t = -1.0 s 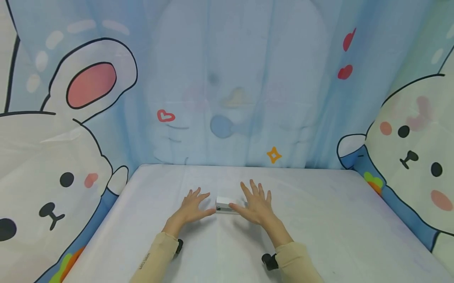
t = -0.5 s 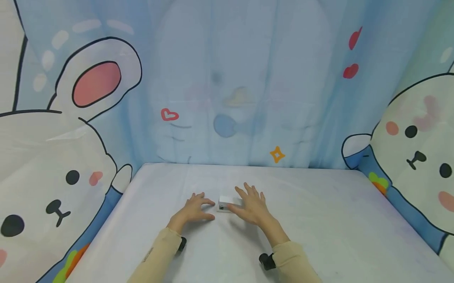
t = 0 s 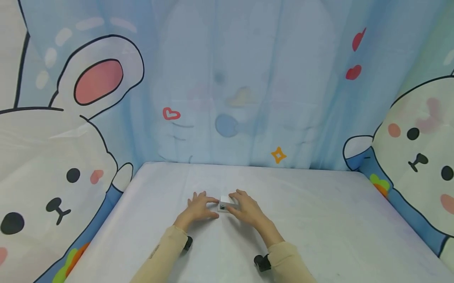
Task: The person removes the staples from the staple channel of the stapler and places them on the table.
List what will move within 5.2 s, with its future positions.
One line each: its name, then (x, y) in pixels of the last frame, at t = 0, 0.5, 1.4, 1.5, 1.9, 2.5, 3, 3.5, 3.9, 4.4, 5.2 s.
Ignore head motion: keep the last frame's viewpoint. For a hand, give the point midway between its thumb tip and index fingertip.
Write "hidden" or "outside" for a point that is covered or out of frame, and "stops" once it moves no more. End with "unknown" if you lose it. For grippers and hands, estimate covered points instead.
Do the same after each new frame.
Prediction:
white stapler: (228, 203) (227, 202) (225, 204) (225, 204) (225, 203) (230, 205) (234, 207) (239, 207) (242, 207) stops
right hand: (241, 199) (236, 199) (235, 200) (234, 200) (234, 199) (240, 190) (247, 183) (263, 184) (275, 186) (289, 196) (272, 189)

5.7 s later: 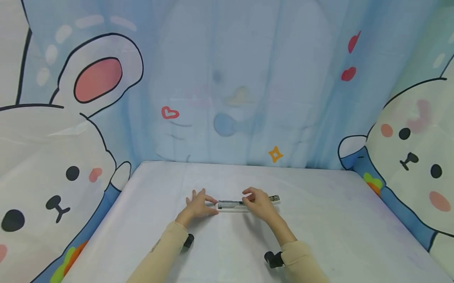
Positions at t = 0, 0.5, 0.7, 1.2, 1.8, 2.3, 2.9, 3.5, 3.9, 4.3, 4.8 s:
white stapler: (242, 205) (240, 205) (238, 205) (238, 205) (235, 205) (231, 206) (232, 206) stops

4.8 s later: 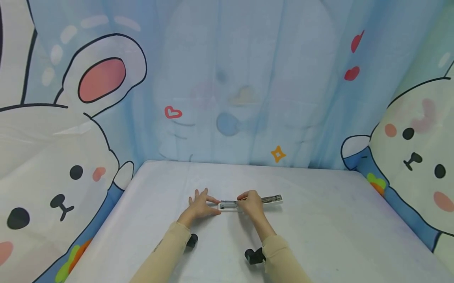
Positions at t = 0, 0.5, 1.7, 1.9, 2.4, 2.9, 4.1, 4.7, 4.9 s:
white stapler: (238, 205) (238, 206) hidden hidden (248, 204) (239, 205) (233, 205) stops
medium strip of staples: hidden (240, 202) (235, 225) stops
right hand: (251, 200) (254, 199) (249, 222) (249, 223) (250, 214) (253, 197) (246, 197) stops

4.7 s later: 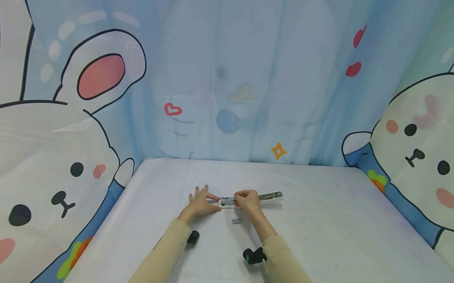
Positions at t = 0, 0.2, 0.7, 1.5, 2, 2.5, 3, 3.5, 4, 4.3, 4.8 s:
white stapler: (235, 203) (235, 203) (235, 203) (233, 203) (233, 203) (234, 204) (241, 203) (249, 203) stops
long strip of staples: hidden hidden hidden hidden hidden (231, 199) (239, 199) (246, 212) (248, 218) stops
right hand: (247, 194) (248, 195) (247, 198) (246, 198) (246, 198) (247, 196) (254, 198) (262, 209) (264, 215) stops

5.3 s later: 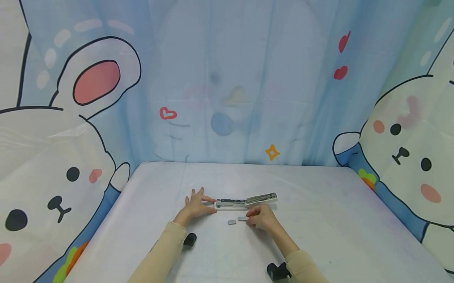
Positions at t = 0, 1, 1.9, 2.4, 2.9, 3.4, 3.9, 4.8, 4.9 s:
white stapler: (240, 203) (232, 203) (250, 200) stops
right hand: (260, 217) (244, 196) (235, 196) (232, 197) (230, 197) (230, 198) (231, 197) stops

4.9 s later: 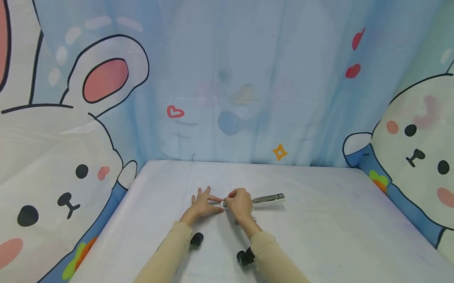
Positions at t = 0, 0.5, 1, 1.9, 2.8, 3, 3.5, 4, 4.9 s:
white stapler: (254, 201) (259, 200) (245, 203) (251, 203) stops
short strip of staples: hidden (231, 199) (244, 202) (260, 212) (262, 218) stops
right hand: (241, 197) (245, 194) (259, 199) (275, 210) (277, 214) (277, 214) (287, 206) (290, 197) (288, 189)

